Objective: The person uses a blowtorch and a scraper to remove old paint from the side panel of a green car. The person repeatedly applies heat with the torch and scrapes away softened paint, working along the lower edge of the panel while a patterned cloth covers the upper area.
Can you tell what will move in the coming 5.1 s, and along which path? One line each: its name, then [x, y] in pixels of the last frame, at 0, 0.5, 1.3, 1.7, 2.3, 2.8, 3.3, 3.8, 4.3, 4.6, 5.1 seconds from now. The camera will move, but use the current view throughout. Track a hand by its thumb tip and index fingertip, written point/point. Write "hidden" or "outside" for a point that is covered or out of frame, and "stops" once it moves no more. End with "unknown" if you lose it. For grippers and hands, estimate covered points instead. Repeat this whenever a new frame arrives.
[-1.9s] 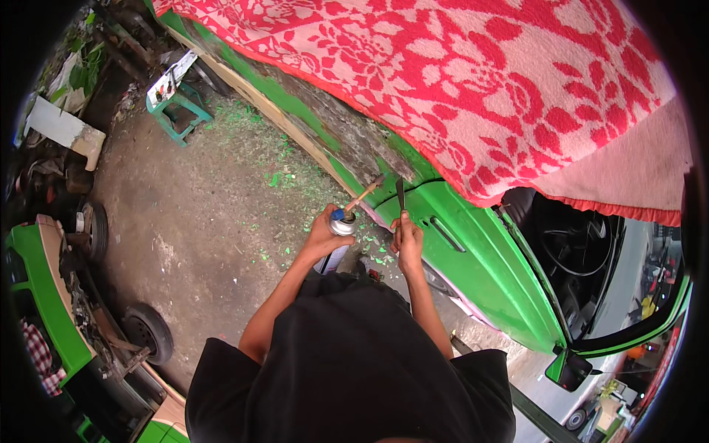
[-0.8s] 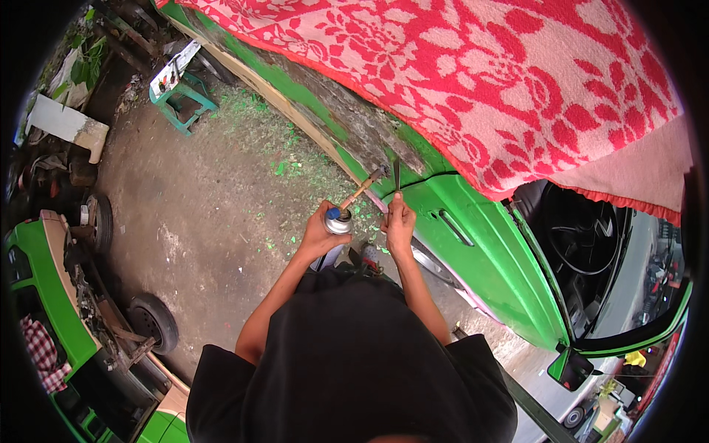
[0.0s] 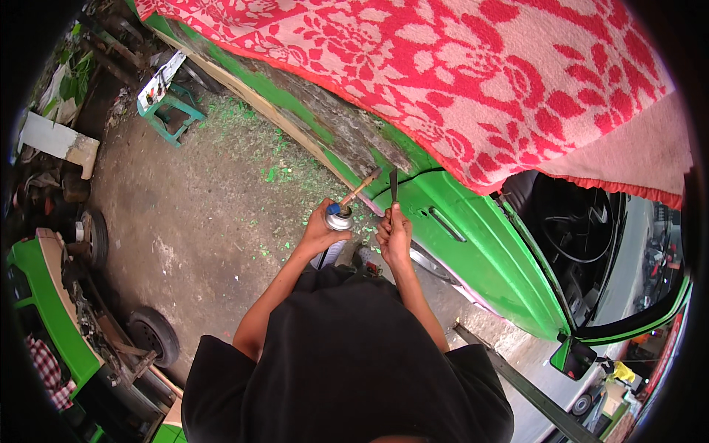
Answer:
gas canister blowtorch: [339, 216] [339, 215] [323, 215] [340, 216] [341, 214] [328, 216] [335, 215] [327, 218] [319, 211] [323, 212] [317, 208]
metal paint scraper: [394, 192] [394, 191] [374, 167] [395, 191] [397, 190] [382, 173] [397, 191] [391, 180] [387, 177] [384, 175] [379, 172]
left hand: [350, 234]/[337, 216] [350, 233]/[337, 214] [337, 232]/[325, 212] [350, 234]/[338, 214] [351, 232]/[339, 213] [340, 234]/[328, 213] [346, 233]/[335, 212] [341, 235]/[327, 215] [335, 230]/[322, 210] [336, 230]/[323, 211] [330, 226]/[319, 207]
right hand: [399, 203]/[388, 217] [397, 203]/[388, 220] [377, 181]/[372, 199] [397, 204]/[391, 221] [399, 202]/[392, 220] [383, 187]/[379, 206] [395, 204]/[390, 221] [390, 190]/[387, 209] [387, 187]/[383, 205] [381, 182]/[377, 199] [377, 181]/[373, 197]

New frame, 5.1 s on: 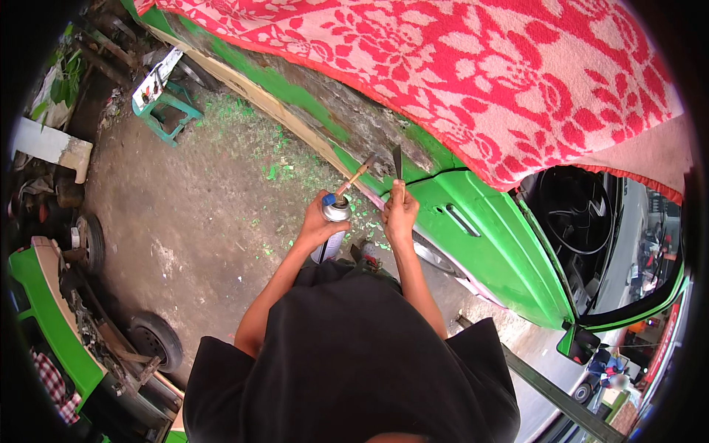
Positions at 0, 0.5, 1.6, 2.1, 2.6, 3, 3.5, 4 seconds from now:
gas canister blowtorch: [336, 207] [327, 206] [365, 206] [378, 203] [370, 208] [362, 212] [358, 215] [364, 214]
metal paint scraper: [398, 169] [378, 152] [425, 196] [435, 187] [435, 181] [430, 176] [421, 165] [438, 160]
left hand: [349, 225]/[337, 206] [340, 223]/[330, 205] [380, 227]/[367, 204] [393, 226]/[380, 200] [385, 229]/[371, 207] [378, 232]/[363, 209] [374, 236]/[358, 212] [377, 234]/[363, 210]
right hand: [395, 178]/[392, 195] [381, 165]/[381, 183] [433, 207]/[421, 223] [444, 198]/[432, 215] [446, 188]/[439, 208] [441, 181]/[433, 202] [435, 175]/[429, 196] [442, 177]/[443, 201]

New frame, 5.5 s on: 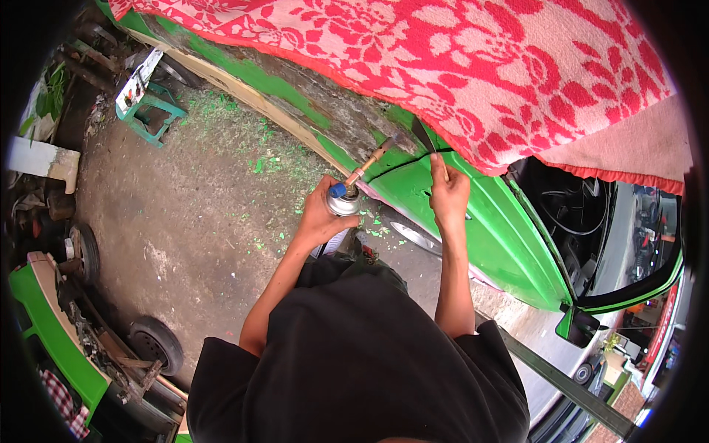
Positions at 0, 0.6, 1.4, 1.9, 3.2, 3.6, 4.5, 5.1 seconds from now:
gas canister blowtorch: [343, 198] [345, 195] [350, 197] [349, 194] [320, 193] [302, 202] [253, 227] [203, 241]
metal paint scraper: [428, 144] [432, 147] [429, 152] [424, 151] [409, 137] [413, 145] [317, 131] [269, 146]
left hand: [357, 219]/[342, 195] [358, 216]/[345, 191] [362, 217]/[348, 193] [365, 213]/[348, 189] [335, 211]/[319, 191] [319, 218]/[303, 198] [272, 225]/[246, 223] [220, 230]/[200, 239]
right hand: [432, 155]/[430, 179] [437, 159]/[431, 184] [428, 162]/[420, 181] [428, 167]/[422, 186] [414, 148]/[410, 177] [421, 158]/[420, 182] [330, 137]/[339, 160] [280, 148]/[291, 166]

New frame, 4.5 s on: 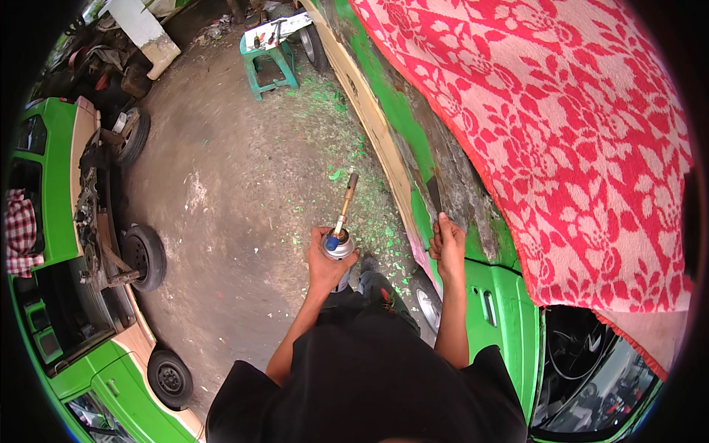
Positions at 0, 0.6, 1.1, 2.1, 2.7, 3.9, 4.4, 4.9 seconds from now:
gas canister blowtorch: [338, 243] [280, 223] [276, 182] [291, 97] [275, 89] [287, 33] [298, 35] [301, 36]
metal paint scraper: [436, 202] [387, 184] [350, 137] [356, 71] [344, 89] [323, 24] [327, 23] [332, 25]
left hand: [356, 252]/[333, 235] [302, 224]/[277, 219] [293, 192]/[276, 175] [304, 104]/[290, 95] [285, 97]/[275, 87] [294, 38]/[287, 34] [302, 37]/[301, 34] [306, 38]/[304, 34]
right hand: [443, 213]/[439, 233] [396, 193]/[395, 212] [357, 145]/[355, 165] [362, 75]/[359, 89] [347, 94]/[340, 109] [326, 26]/[322, 35] [329, 24]/[323, 34] [332, 25]/[327, 33]

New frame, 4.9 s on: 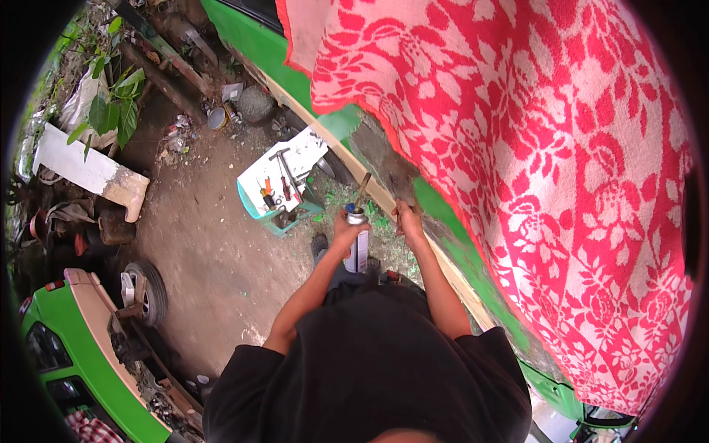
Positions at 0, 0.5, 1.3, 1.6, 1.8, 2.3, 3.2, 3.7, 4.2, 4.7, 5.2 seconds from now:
gas canister blowtorch: [356, 218] [353, 218] [354, 217] [353, 218] [352, 218] [353, 215] [350, 215] [350, 216] [343, 216] [346, 217] [337, 216]
metal paint scraper: [397, 197] [393, 194] [390, 192] [389, 192] [389, 190] [386, 188] [376, 178] [383, 186] [371, 176] [381, 185] [374, 181]
left hand: [369, 227]/[357, 212] [366, 227]/[356, 213] [367, 226]/[358, 212] [366, 227]/[356, 212] [365, 226]/[355, 212] [365, 225]/[354, 210] [361, 225]/[350, 210] [361, 226]/[350, 211] [355, 225]/[346, 210] [357, 227]/[349, 211] [350, 225]/[341, 210]
right hand: [399, 199]/[395, 213] [395, 199]/[392, 213] [391, 196]/[390, 210] [390, 195]/[388, 209] [389, 193]/[388, 207] [388, 190]/[388, 205] [382, 182]/[380, 196] [385, 188]/[382, 207] [375, 177]/[374, 192] [381, 188]/[379, 202] [374, 184]/[372, 197]

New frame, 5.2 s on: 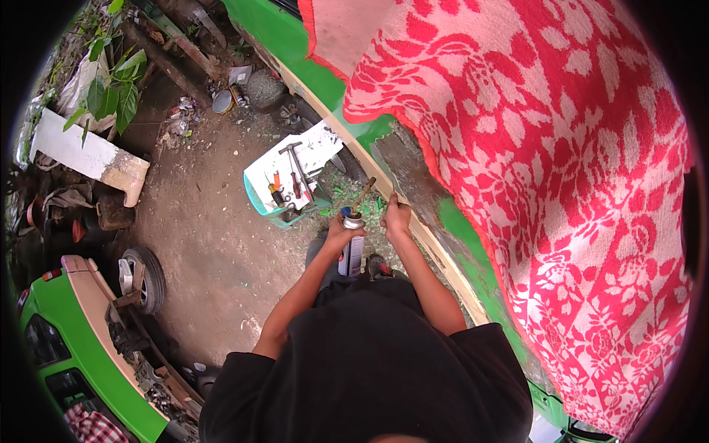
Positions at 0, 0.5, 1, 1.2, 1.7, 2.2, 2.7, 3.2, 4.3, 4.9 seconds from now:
gas canister blowtorch: [352, 221] [359, 220] [354, 222] [362, 223] [360, 221] [349, 216] [362, 218] [355, 219] [346, 209] [347, 206]
metal paint scraper: [393, 188] [399, 190] [399, 195] [404, 204] [397, 200] [384, 185] [403, 198] [398, 189] stops
left hand: [365, 232]/[356, 216] [370, 231]/[363, 213] [365, 233]/[357, 217] [372, 236]/[364, 218] [372, 234]/[364, 216] [361, 229]/[353, 211] [373, 231]/[365, 214] [366, 232]/[359, 215] [350, 224]/[350, 205] [351, 223]/[350, 204]
right hand: [393, 191]/[390, 205] [397, 193]/[393, 208] [401, 200]/[399, 213] [409, 208]/[406, 221] [407, 202]/[405, 214] [394, 188]/[391, 202] [406, 203]/[404, 215] [396, 192]/[394, 207] [390, 194]/[381, 208] [387, 194]/[383, 207]

